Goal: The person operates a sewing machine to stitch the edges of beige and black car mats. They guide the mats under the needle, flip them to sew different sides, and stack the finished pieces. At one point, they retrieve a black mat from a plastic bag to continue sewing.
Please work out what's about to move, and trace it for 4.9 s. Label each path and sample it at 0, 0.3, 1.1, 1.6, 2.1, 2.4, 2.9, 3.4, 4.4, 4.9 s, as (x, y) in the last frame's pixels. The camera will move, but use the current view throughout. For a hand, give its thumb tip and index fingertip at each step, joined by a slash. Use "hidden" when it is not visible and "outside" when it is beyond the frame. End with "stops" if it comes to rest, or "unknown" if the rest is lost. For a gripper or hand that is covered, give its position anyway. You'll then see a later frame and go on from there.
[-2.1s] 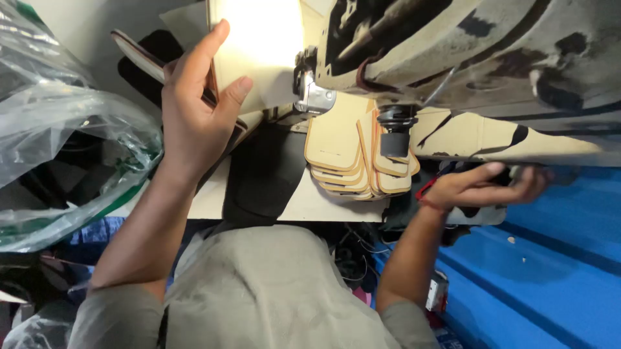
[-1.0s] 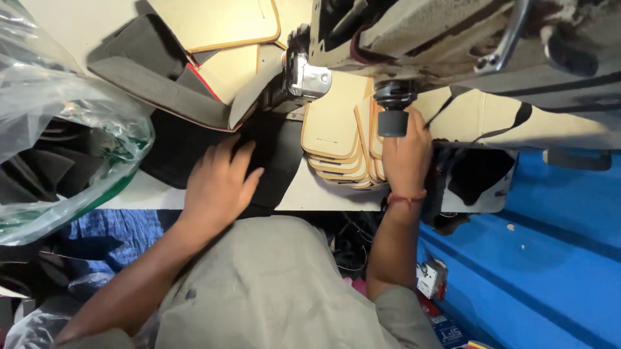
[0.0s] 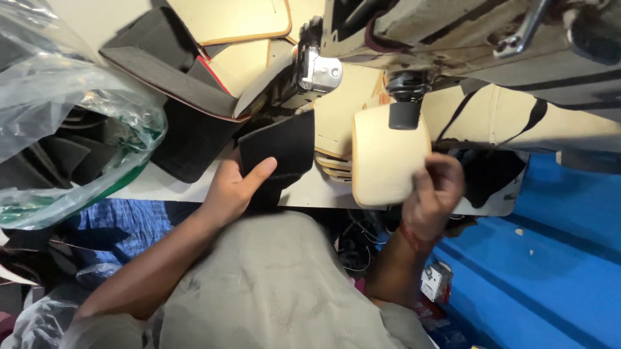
beige mat panel with tan edge: (390, 155) (288, 161) (272, 164) (268, 149) (264, 133) (264, 125) (265, 123) (266, 117) (260, 116) (258, 112)
sewing machine reverse lever: (589, 161) (589, 161) (589, 161) (589, 161) (589, 161) (589, 161) (568, 156) (593, 151) stops
left hand: (271, 163)/(277, 146) (267, 160)/(281, 140) (261, 161)/(263, 141) (260, 147)/(263, 130) (256, 120)/(254, 92) (258, 112)/(255, 81) (259, 110)/(260, 83) (260, 99)/(259, 72) (259, 154)/(254, 119) (257, 151)/(256, 120)
right hand: (414, 166)/(425, 155) (329, 194)/(333, 181) (307, 197)/(311, 187) (313, 177)/(312, 161) (310, 153)/(304, 157) (368, 161)/(371, 150) (505, 143)/(547, 144) (356, 174)/(357, 145) (303, 174)/(292, 171) (299, 178)/(283, 173)

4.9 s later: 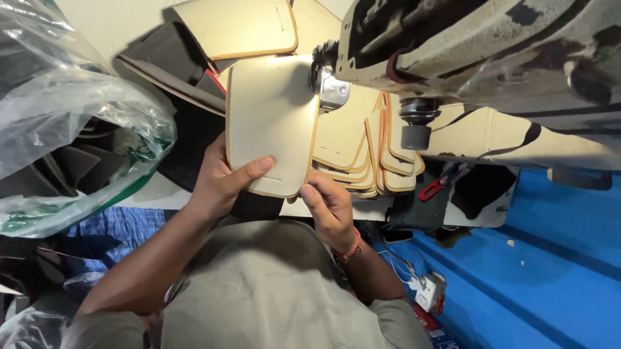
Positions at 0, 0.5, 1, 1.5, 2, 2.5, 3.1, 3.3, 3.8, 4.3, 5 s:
beige mat panel with tan edge: (272, 126) (273, 109) (276, 91) (275, 66) (272, 48) (248, 50) (240, 87) (242, 90) (245, 82) (241, 68) (239, 69)
left hand: (266, 162)/(265, 132) (271, 147)/(273, 114) (273, 128)/(281, 103) (274, 98)/(280, 71) (275, 71)/(281, 47) (267, 71)/(261, 48) (279, 121)/(272, 88) (283, 119)/(275, 89) (293, 103)/(279, 70) (289, 89)/(284, 81) (267, 81)/(279, 84)
right hand: (306, 189)/(290, 183) (312, 172)/(296, 171) (316, 154)/(298, 154) (316, 132)/(299, 131) (305, 179)/(302, 176) (298, 184)/(299, 185) stops

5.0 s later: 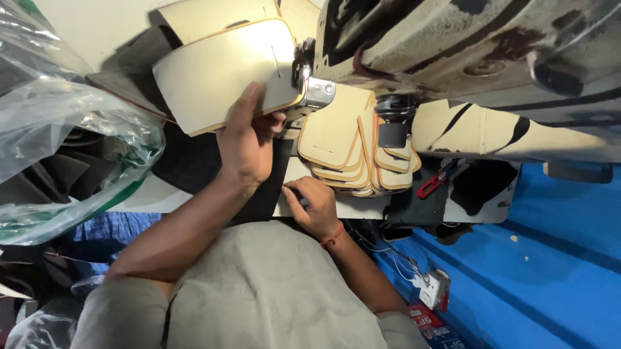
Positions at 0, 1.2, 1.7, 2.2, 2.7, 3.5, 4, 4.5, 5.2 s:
beige mat panel with tan edge: (228, 76) (251, 121) (249, 110) (260, 125) (265, 128) (266, 117) (263, 94) (264, 78) (257, 53)
left hand: (252, 90)/(265, 91) (278, 130)/(307, 126) (354, 240)/(363, 220) (253, 137)/(236, 85) (255, 135)/(238, 92) (260, 130)/(235, 81) (260, 142)/(227, 92) (261, 122)/(229, 74) (255, 89)/(217, 42)
right hand: (285, 191)/(287, 189) (285, 198)/(288, 179) (285, 192)/(289, 186) (303, 191)/(291, 165) (299, 179)/(284, 178) (307, 162)/(290, 166) (303, 146)/(290, 149) (308, 131)/(298, 135) (533, 160)/(567, 157)

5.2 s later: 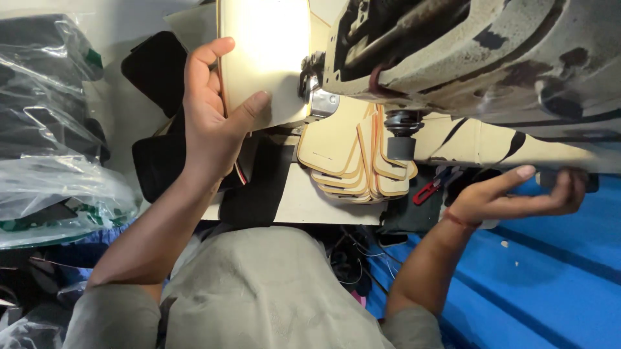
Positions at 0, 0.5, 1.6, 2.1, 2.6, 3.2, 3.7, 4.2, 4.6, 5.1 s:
beige mat panel with tan edge: (266, 58) (266, 55) (261, 70) stops
beige mat panel with tan edge: (392, 155) (392, 155) (392, 155) (392, 155) (373, 149) (289, 185) (270, 188) (267, 185) (269, 169) (270, 157)
black mat panel: (257, 182) (257, 182) (257, 182) (265, 181) (285, 195) (268, 150) hidden hidden hidden hidden
sewing machine reverse lever: (568, 180) (543, 185) (557, 185) stops
left hand: (266, 94)/(229, 47) (266, 88)/(231, 34) (253, 171)/(259, 162) (271, 198)/(274, 164) (274, 204)/(272, 175) (256, 188)/(268, 156) (253, 191)/(254, 159) (252, 185)/(252, 157) (252, 166)/(254, 138) (253, 148)/(259, 122)
right hand: (530, 170)/(562, 167) (493, 174)/(528, 172) (409, 173)/(430, 164) (405, 156)/(405, 149) (370, 169)/(399, 148) (313, 210)/(317, 196) (302, 218)/(307, 206) (298, 217)/(306, 207) (306, 186)/(298, 179) (307, 175)/(304, 185)

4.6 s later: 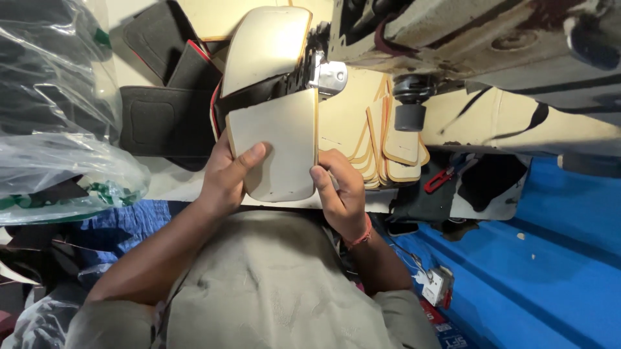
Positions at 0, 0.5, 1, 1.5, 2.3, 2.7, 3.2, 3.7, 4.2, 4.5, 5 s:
beige mat panel with tan edge: (276, 145) (276, 133) (276, 131) (279, 129) (281, 130) (279, 127) stops
sewing machine reverse lever: (590, 167) (590, 167) (590, 167) (612, 165) stops
left hand: (260, 147)/(263, 119) (261, 127)/(268, 101) (262, 121)/(269, 91) (265, 119)/(270, 90) (265, 118)/(273, 89) (265, 117)/(271, 87) (266, 117)/(273, 86) (267, 117)/(273, 86) (264, 119)/(270, 88) (269, 119)/(271, 83) (271, 118)/(274, 83)
right hand: (315, 168)/(307, 161) (317, 157)/(314, 168) (531, 169)/(560, 165) (542, 149)/(588, 151) (535, 148)/(581, 150) (538, 146)/(583, 147) (321, 109)/(314, 127) (323, 105)/(315, 125) (328, 109)/(310, 110) (325, 109)/(313, 110) (561, 157)/(597, 152)

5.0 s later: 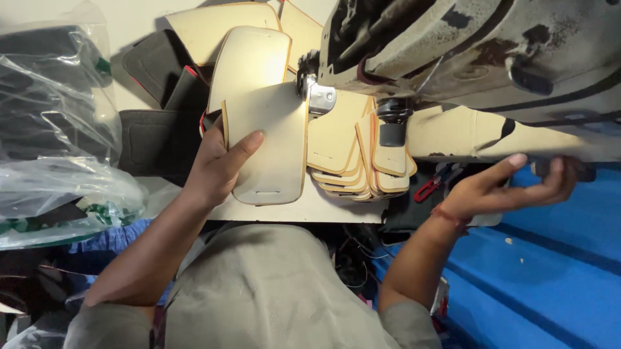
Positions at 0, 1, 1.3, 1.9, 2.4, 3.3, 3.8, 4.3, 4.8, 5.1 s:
beige mat panel with tan edge: (267, 143) (269, 136) (264, 138) (263, 139) (264, 130) (263, 98) (262, 84) (260, 65) (250, 73) (243, 84)
left hand: (259, 137)/(261, 105) (257, 127)/(262, 103) (257, 158)/(260, 132) (259, 161)/(261, 139) (260, 169)/(264, 144) (263, 126)/(261, 91) (258, 100)/(263, 73) (260, 81)/(262, 50) (253, 80)/(243, 55) (249, 95)/(235, 73)
right hand: (524, 165)/(555, 160) (306, 181)/(293, 175) (302, 185)/(286, 174) (296, 198)/(282, 193) (301, 189)/(284, 188) (303, 156)/(283, 162) (302, 132)/(287, 145) (282, 174)/(275, 178) (286, 197)/(285, 195) (285, 197)/(283, 196)

